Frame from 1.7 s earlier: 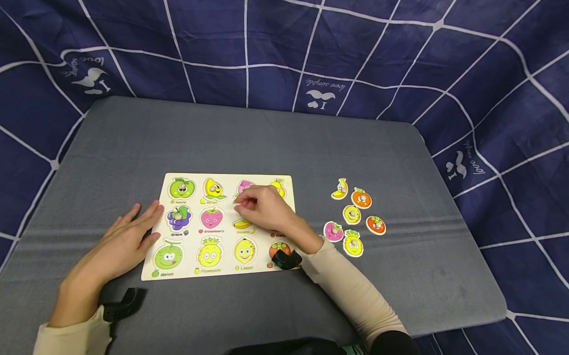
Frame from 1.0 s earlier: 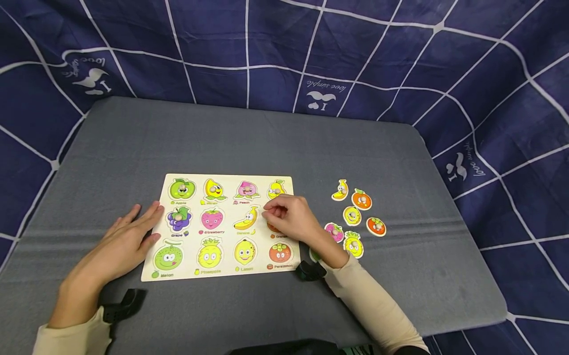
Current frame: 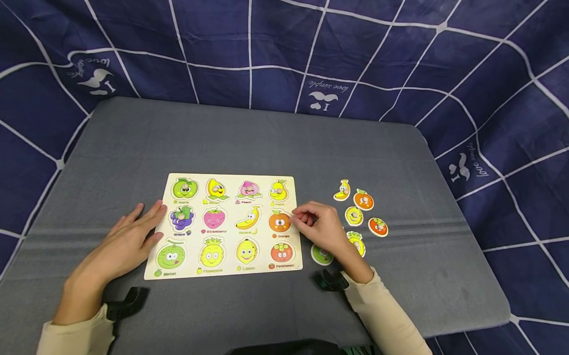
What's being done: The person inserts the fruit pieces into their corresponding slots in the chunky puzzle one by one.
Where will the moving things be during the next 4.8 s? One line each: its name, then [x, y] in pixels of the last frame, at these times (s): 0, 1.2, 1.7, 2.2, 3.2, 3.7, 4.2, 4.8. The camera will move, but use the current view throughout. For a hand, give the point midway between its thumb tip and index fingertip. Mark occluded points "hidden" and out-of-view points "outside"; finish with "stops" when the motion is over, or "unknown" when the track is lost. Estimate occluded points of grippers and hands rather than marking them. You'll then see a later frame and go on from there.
pink strawberry puzzle piece: [335, 232] [335, 232] [335, 232] [333, 233] [333, 232] [333, 231] [330, 228] [321, 228]
right hand: [289, 220] [323, 234] [332, 238] [336, 236] [336, 236] [335, 235] [333, 232] [324, 232]

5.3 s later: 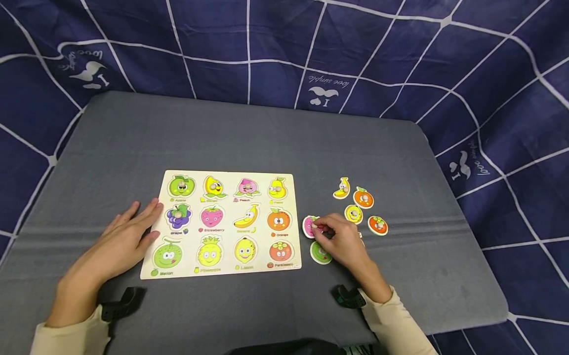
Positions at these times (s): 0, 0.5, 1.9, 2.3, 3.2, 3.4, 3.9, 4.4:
pink strawberry puzzle piece: [312, 227] [302, 227] [270, 224] [261, 223] [253, 221] [250, 220] [241, 220] [235, 220]
right hand: [312, 229] [301, 229] [268, 225] [259, 225] [250, 221] [247, 221] [239, 220] [232, 220]

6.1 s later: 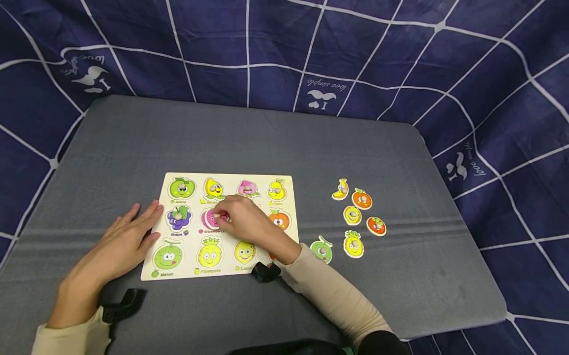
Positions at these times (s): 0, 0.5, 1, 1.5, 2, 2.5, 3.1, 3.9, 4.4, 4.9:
right hand: [209, 218] [205, 218] [203, 217] [204, 217] [209, 212] [228, 205] [249, 198] [277, 195] [291, 193] [303, 194]

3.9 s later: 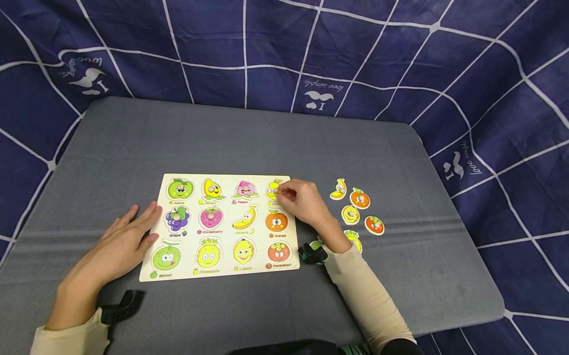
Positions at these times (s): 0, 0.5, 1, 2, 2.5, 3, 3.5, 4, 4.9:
right hand: [275, 195] [289, 193] [301, 194] [328, 189] [335, 189] stops

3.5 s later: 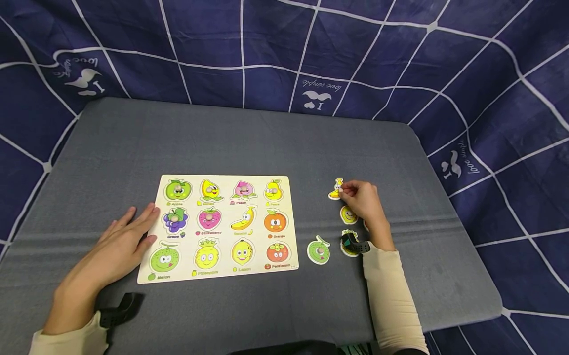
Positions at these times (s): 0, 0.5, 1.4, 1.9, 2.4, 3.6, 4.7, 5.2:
yellow banana puzzle piece: [338, 190] [338, 190] [334, 190] [327, 193] [320, 196] [303, 206] [290, 212] [282, 214]
right hand: [339, 191] [339, 192] [337, 191] [330, 194] [323, 199] [306, 208] [293, 213] [285, 215]

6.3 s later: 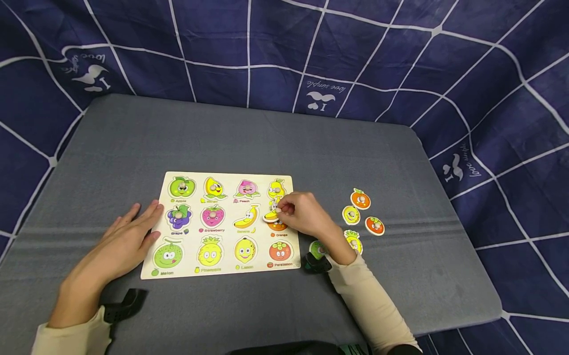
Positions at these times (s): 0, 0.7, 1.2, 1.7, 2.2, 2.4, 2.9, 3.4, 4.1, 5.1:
yellow banana puzzle piece: [273, 213] [263, 216] [255, 218] [247, 220] stops
right hand: [275, 213] [264, 218] [256, 219] [251, 220] [247, 221] [246, 221] [247, 223] [249, 223] [249, 223] [267, 209]

